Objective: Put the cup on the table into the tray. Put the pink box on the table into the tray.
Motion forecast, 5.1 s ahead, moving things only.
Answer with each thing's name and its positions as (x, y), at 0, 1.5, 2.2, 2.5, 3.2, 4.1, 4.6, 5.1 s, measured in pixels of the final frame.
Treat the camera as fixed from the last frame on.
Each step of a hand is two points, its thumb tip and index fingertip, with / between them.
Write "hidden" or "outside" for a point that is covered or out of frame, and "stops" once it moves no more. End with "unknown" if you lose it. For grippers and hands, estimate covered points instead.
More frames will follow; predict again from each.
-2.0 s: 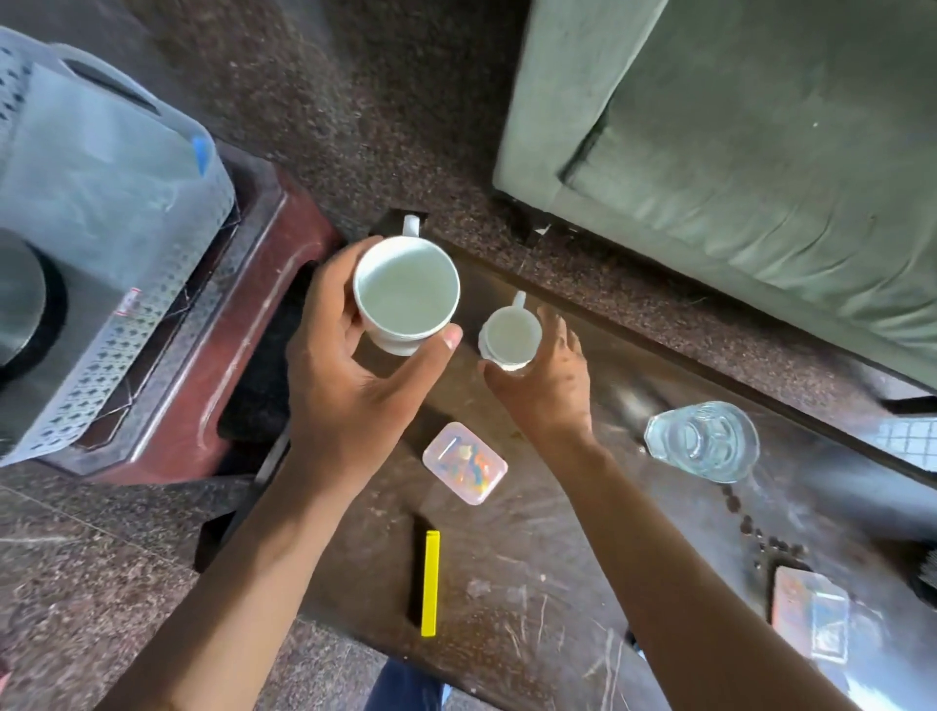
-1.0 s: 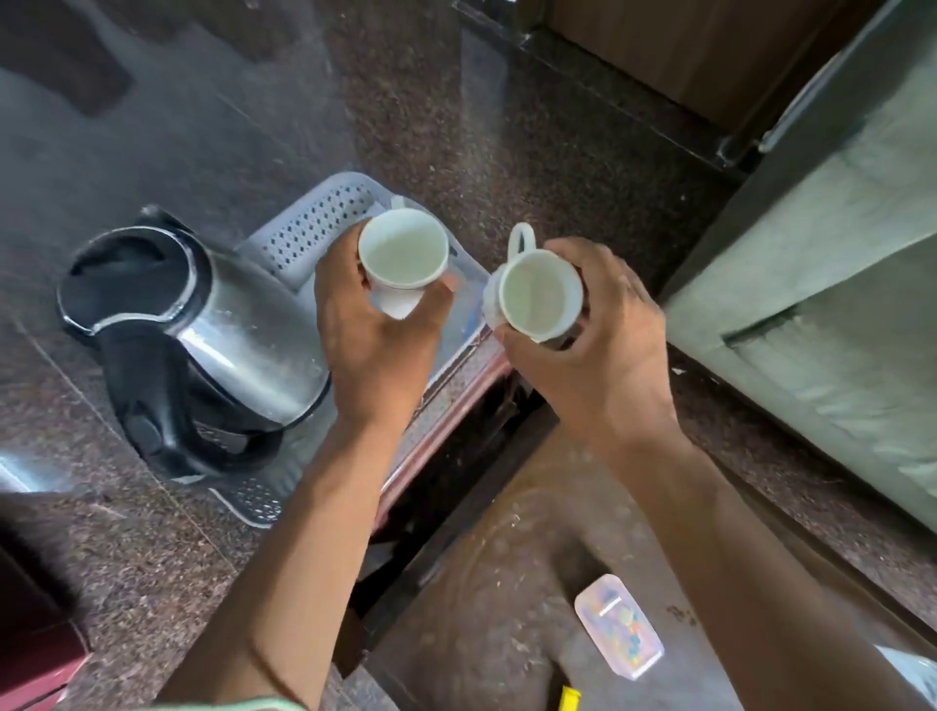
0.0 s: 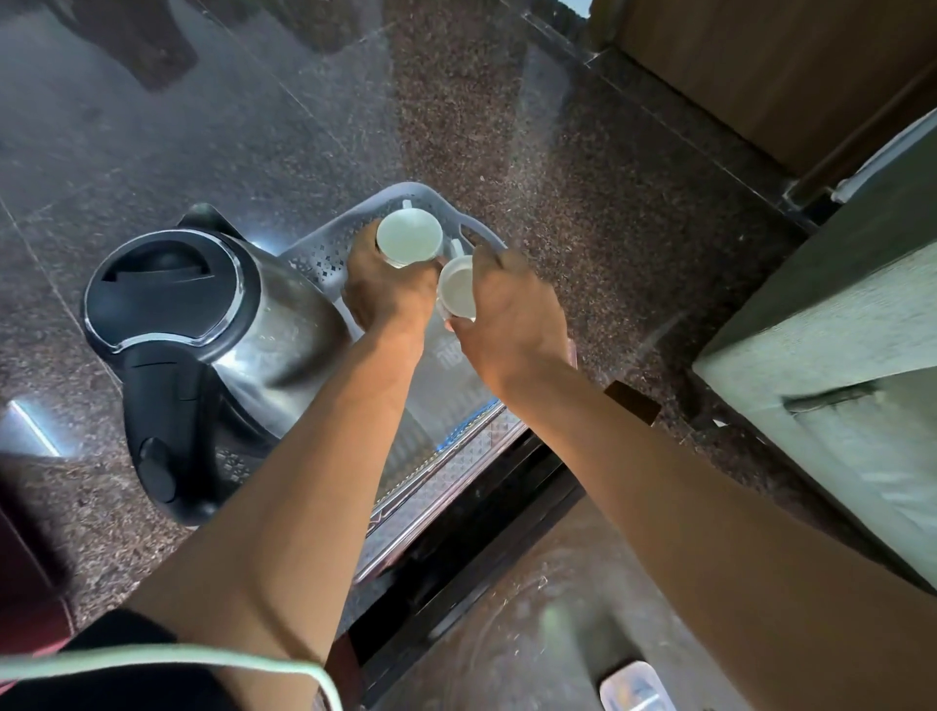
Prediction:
pink-lidded plastic box: outside outside outside outside outside outside (711, 693) (543, 548)
pink box with colorful contents: (637, 692) (637, 692) (637, 692) (637, 692) (637, 692) (637, 692) (637, 692) (625, 658)
left hand: (452, 257)/(406, 229) (760, 662)/(776, 579) outside outside outside outside (635, 649)/(682, 644) (486, 527)/(511, 537)
right hand: (453, 314)/(482, 258) outside/(887, 663) outside outside outside outside outside/(667, 677) (613, 688)/(630, 603)

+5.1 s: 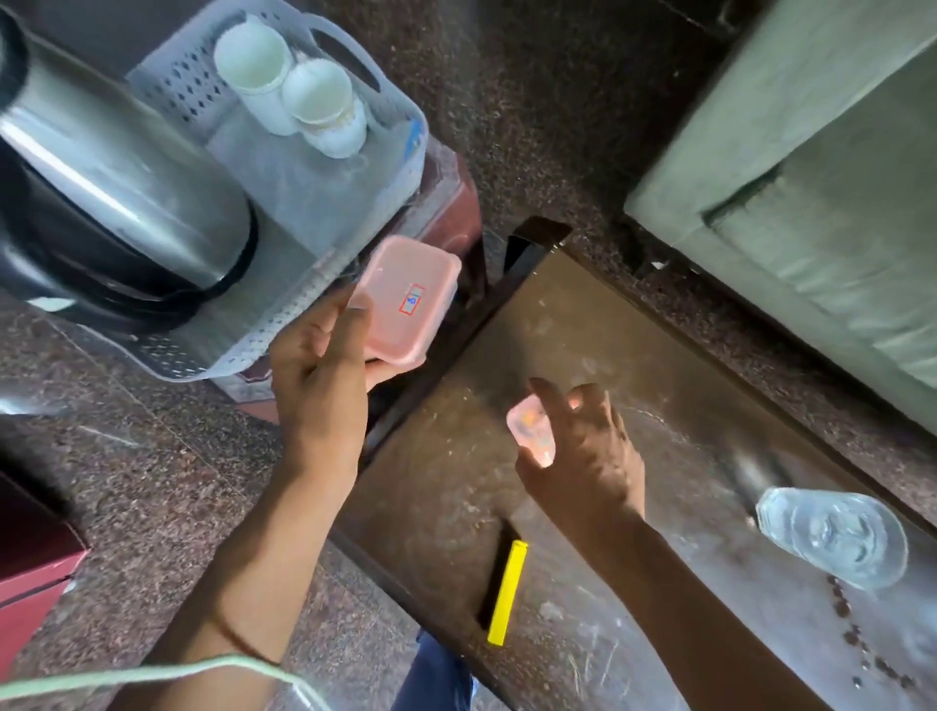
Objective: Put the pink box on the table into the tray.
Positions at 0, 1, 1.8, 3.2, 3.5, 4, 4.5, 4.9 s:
pink-lidded plastic box: (403, 299) (249, 254) (248, 260) (256, 248) (277, 207) (292, 176) (270, 174) (271, 171)
pink box with colorful contents: (534, 428) (265, 126) (225, 132) (209, 119) stops
left hand: (361, 305)/(377, 300) (216, 236)/(228, 209) (214, 245)/(233, 230) (209, 221)/(233, 213) (183, 195)/(220, 183) (195, 214)/(243, 206) (203, 220)/(240, 206) (232, 236)/(247, 204)
right hand: (522, 450)/(532, 380) (279, 171)/(304, 129) (247, 177)/(255, 136) (317, 274)/(270, 217) (325, 235)/(299, 181) (304, 207)/(320, 166) (281, 219)/(293, 166) (321, 202)/(331, 162)

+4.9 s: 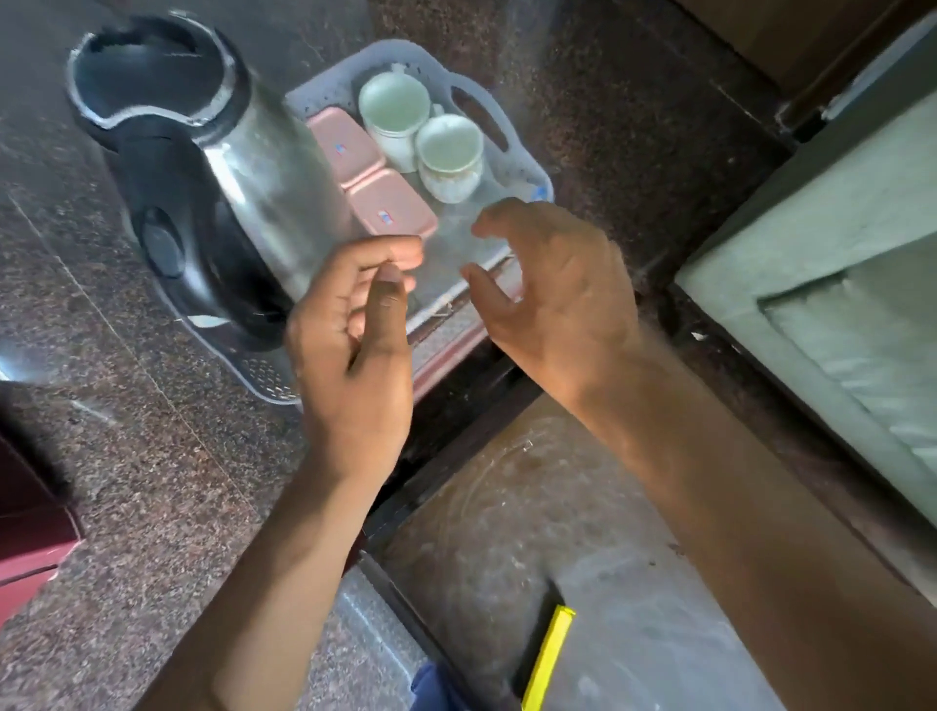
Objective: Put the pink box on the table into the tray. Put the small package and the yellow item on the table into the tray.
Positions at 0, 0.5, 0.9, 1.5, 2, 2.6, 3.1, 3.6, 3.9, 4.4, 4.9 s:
white paper sachets: hidden hidden outside outside outside outside outside (723, 687) (627, 576) (429, 292) (426, 262)
small blue package: hidden outside outside outside outside outside outside outside (707, 548) (520, 270) (469, 224)
left hand: (388, 281)/(410, 253) (808, 587)/(860, 584) outside outside outside outside outside (707, 618)/(765, 657) (643, 546)/(653, 534) (428, 281)/(457, 283) (420, 258)/(424, 258)
right hand: (470, 258)/(484, 221) (896, 637)/(900, 591) outside outside outside outside outside outside (688, 568)/(714, 540) (495, 283)/(516, 249) (457, 239)/(463, 206)

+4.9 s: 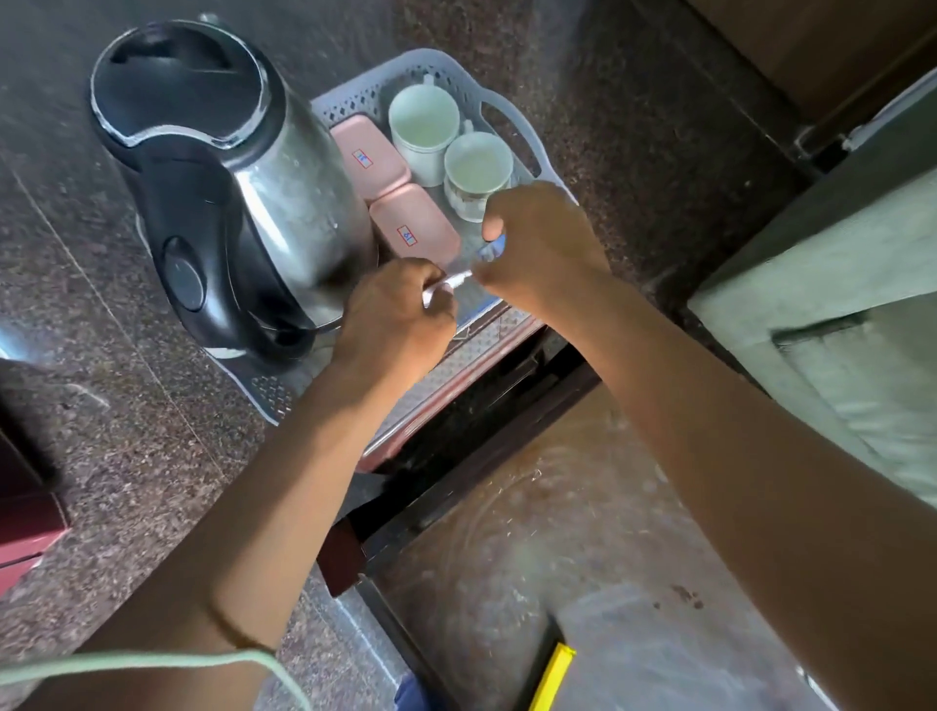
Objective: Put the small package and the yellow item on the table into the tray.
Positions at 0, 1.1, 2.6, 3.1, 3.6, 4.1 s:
white paper sachets: (447, 286) (433, 338) (433, 338) (433, 338) hidden hidden
small blue package: (493, 248) (506, 274) stops
yellow stick-shaped item: (550, 680) (550, 680) (550, 659) (528, 471) (486, 248) (498, 228)
left hand: (442, 281)/(444, 280) (466, 325)/(457, 282) (533, 646)/(532, 563) (520, 491)/(525, 454) (482, 263)/(473, 244) (487, 240)/(467, 213)
right hand: (479, 262)/(488, 229) (529, 355)/(521, 323) (585, 628)/(556, 613) (564, 466)/(545, 445) (527, 266)/(553, 198) (513, 272)/(564, 174)

